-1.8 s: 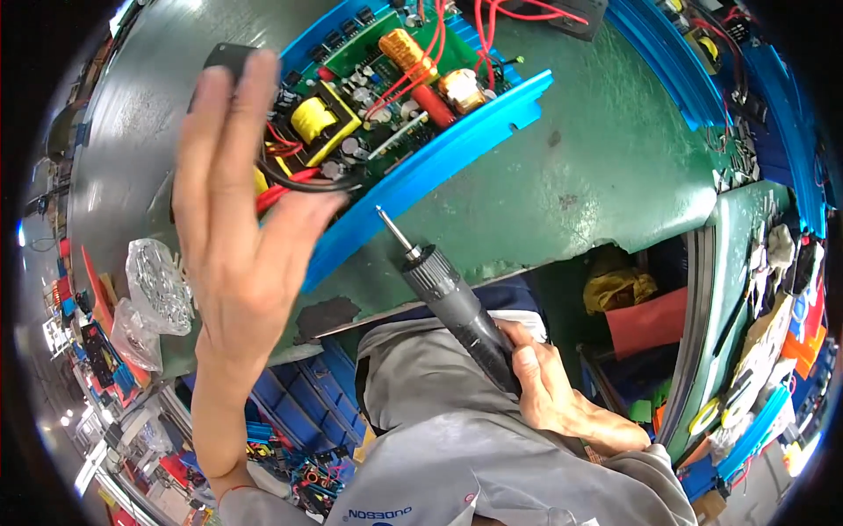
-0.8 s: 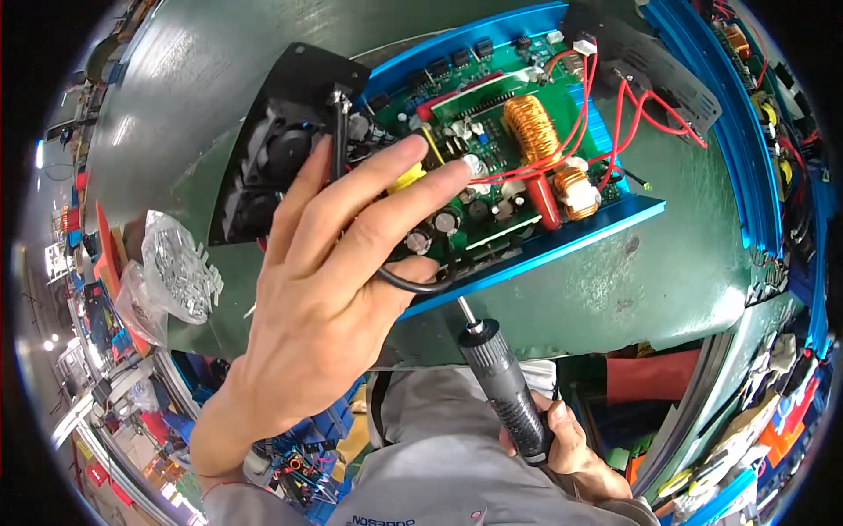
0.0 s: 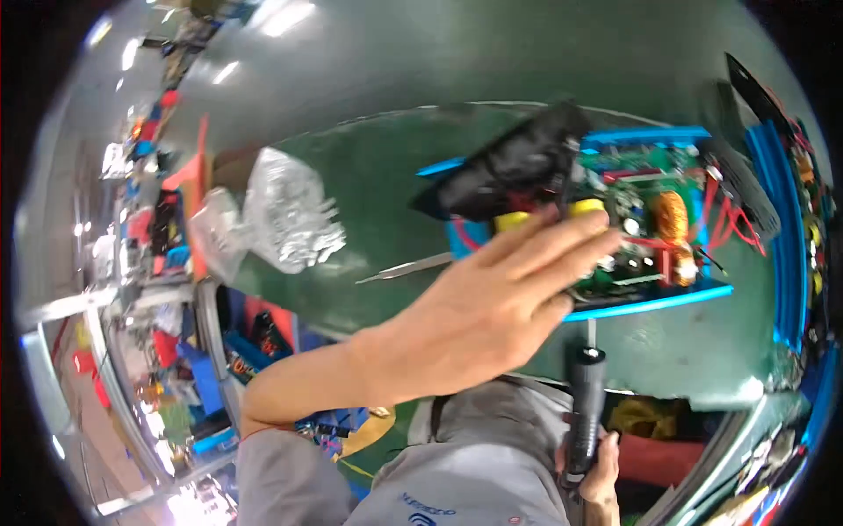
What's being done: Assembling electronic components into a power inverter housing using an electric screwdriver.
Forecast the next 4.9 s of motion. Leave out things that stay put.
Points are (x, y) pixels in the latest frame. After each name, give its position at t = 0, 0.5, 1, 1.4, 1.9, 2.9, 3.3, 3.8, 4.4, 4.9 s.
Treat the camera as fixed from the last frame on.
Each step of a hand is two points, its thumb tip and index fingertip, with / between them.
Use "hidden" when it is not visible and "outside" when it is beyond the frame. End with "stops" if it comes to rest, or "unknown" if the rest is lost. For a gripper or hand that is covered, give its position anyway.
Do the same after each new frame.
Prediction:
open blue inverter with circuit board: (619, 230) (586, 238) (586, 238) (586, 238) (586, 238) (608, 230) (604, 226) (597, 224) (590, 229) (582, 226)
black electric screwdriver: (585, 408) (587, 412) (540, 390) (542, 400) (537, 388) (532, 423) (535, 424) (530, 422) (601, 424) (669, 415)
small metal clamp plate: hidden (326, 254) (417, 274) (547, 303) hidden hidden hidden hidden hidden hidden
left hand: (548, 316)/(560, 296) (323, 267)/(317, 258) (438, 278)/(454, 254) (522, 297)/(541, 294) (509, 264)/(524, 257) (534, 291)/(557, 259) (526, 294)/(554, 265) (509, 324)/(528, 285) (425, 28)/(470, 77) (583, 140)/(560, 121)
right hand: (615, 434)/(559, 423) (613, 439)/(576, 415) (560, 436)/(551, 405) (567, 436)/(551, 404) (566, 430)/(543, 401) (577, 437)/(492, 443) (578, 433)/(491, 447) (568, 440)/(503, 429) (614, 463)/(580, 422) (641, 450)/(651, 420)

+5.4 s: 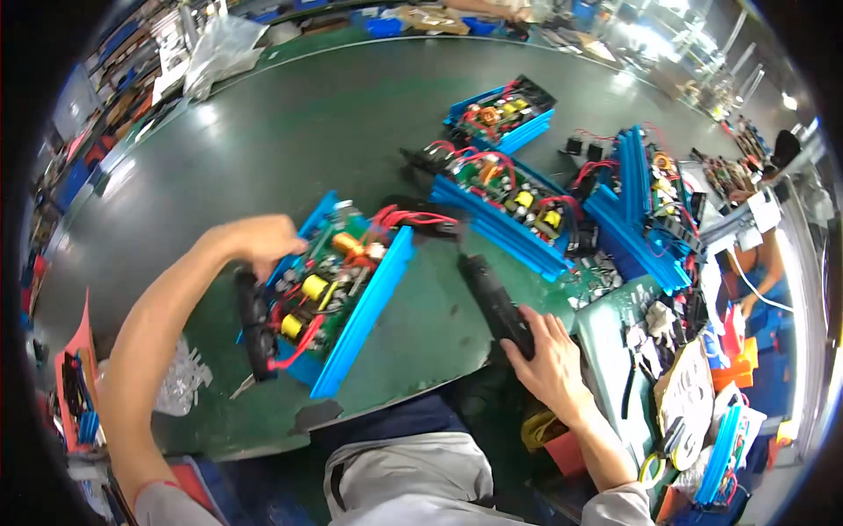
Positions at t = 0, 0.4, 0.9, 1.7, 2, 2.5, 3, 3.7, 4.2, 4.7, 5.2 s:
open blue inverter with circuit board: (332, 292) (315, 287) (319, 298) (350, 272) (338, 290) (363, 288) (364, 293) (353, 305) (335, 304) stops
black electric screwdriver: (497, 305) (518, 305) stops
open blue inverter with black end plates: (503, 118) (503, 118) (474, 129) (704, 152) (644, 164) (668, 164) stops
left hand: (298, 247)/(271, 270) (263, 267)/(255, 301) (268, 289)/(259, 321) (302, 250)/(289, 279) (284, 289)/(291, 321) (331, 310)/(362, 338) (322, 344)/(304, 324) (322, 382)/(304, 365) (286, 415)/(282, 396) (241, 413)/(238, 405) (240, 399)/(241, 390)
right hand: (510, 341)/(525, 308) (518, 188)/(528, 174) (495, 127)/(498, 139) (727, 158)/(723, 173) (678, 173)/(674, 178) (638, 210)/(638, 202) (429, 300)/(477, 248) (429, 266)/(438, 227) (429, 304)/(429, 265) (218, 351)/(209, 351) (208, 354)/(196, 353)

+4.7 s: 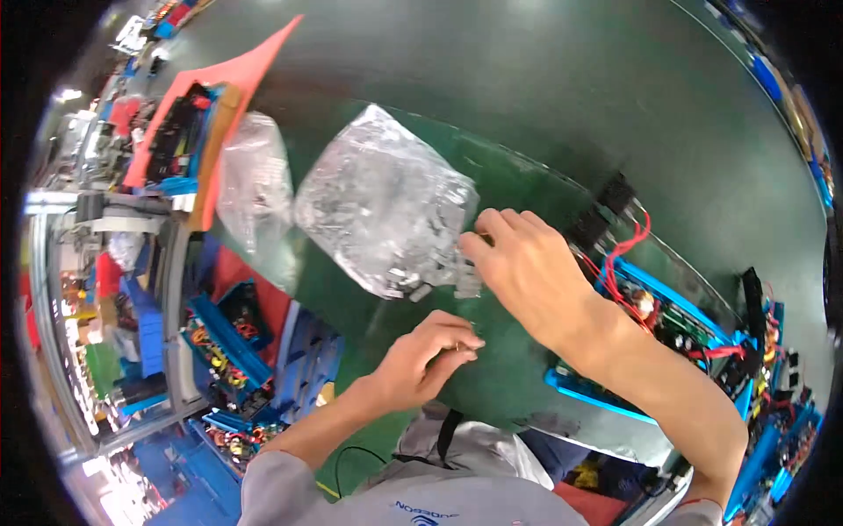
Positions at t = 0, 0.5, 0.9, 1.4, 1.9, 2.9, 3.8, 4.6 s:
black electric screwdriver: (699, 459) (699, 459) (699, 459) (700, 436) (605, 471) (554, 445) (553, 468) (551, 470)
metal tweezers: hidden hidden (515, 426) (640, 475) (673, 476) (688, 475) (668, 442) (655, 463)
small metal clamp plate: hidden hidden (587, 414) (630, 418) hidden hidden hidden hidden
left hand: (461, 352)/(468, 346) (481, 346)/(489, 336) (517, 393)/(521, 365) (593, 410)/(595, 395) (621, 377)/(638, 372) (618, 382)/(637, 383) (619, 413)/(638, 413) (609, 420)/(640, 410)
right hand: (495, 264)/(482, 253) (512, 292)/(497, 279) (599, 421)/(597, 402) (692, 459)/(706, 454) (580, 506)/(584, 481) (570, 487)/(559, 461) (587, 498)/(533, 476) (581, 502)/(541, 483)

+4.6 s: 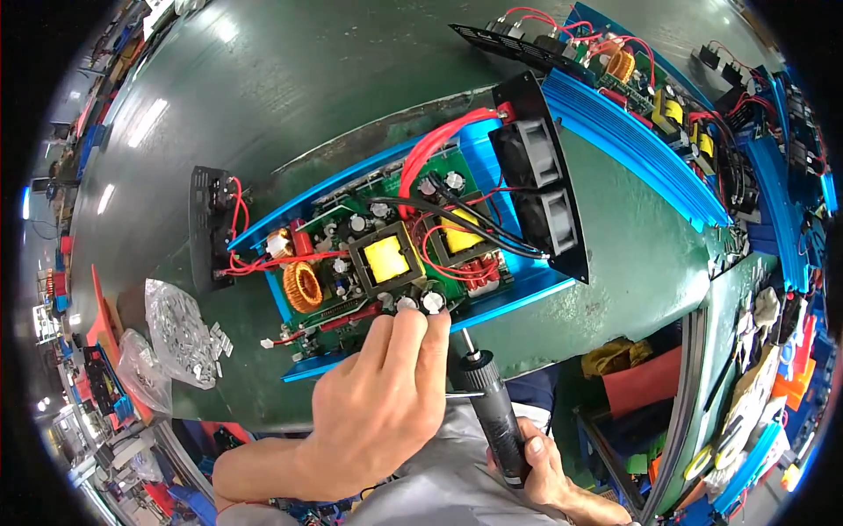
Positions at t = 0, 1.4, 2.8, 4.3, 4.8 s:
open blue inverter with circuit board: (395, 256) (395, 256) (413, 243) (394, 265) (394, 265)
black electric screwdriver: (495, 414) (493, 398) (470, 401) (635, 277) (635, 277)
metal tweezers: (461, 394) (443, 394) hidden hidden hidden
small metal clamp plate: hidden hidden hidden (195, 347) (389, 417)
left hand: (422, 353)/(439, 317) (412, 354)/(441, 316) (391, 317)/(401, 289) (196, 345)/(190, 340) (362, 439)/(364, 396)
right hand: (531, 441)/(489, 437) (501, 443)/(497, 405) (482, 444)/(479, 412) (640, 302)/(652, 276) (407, 422)/(404, 409)

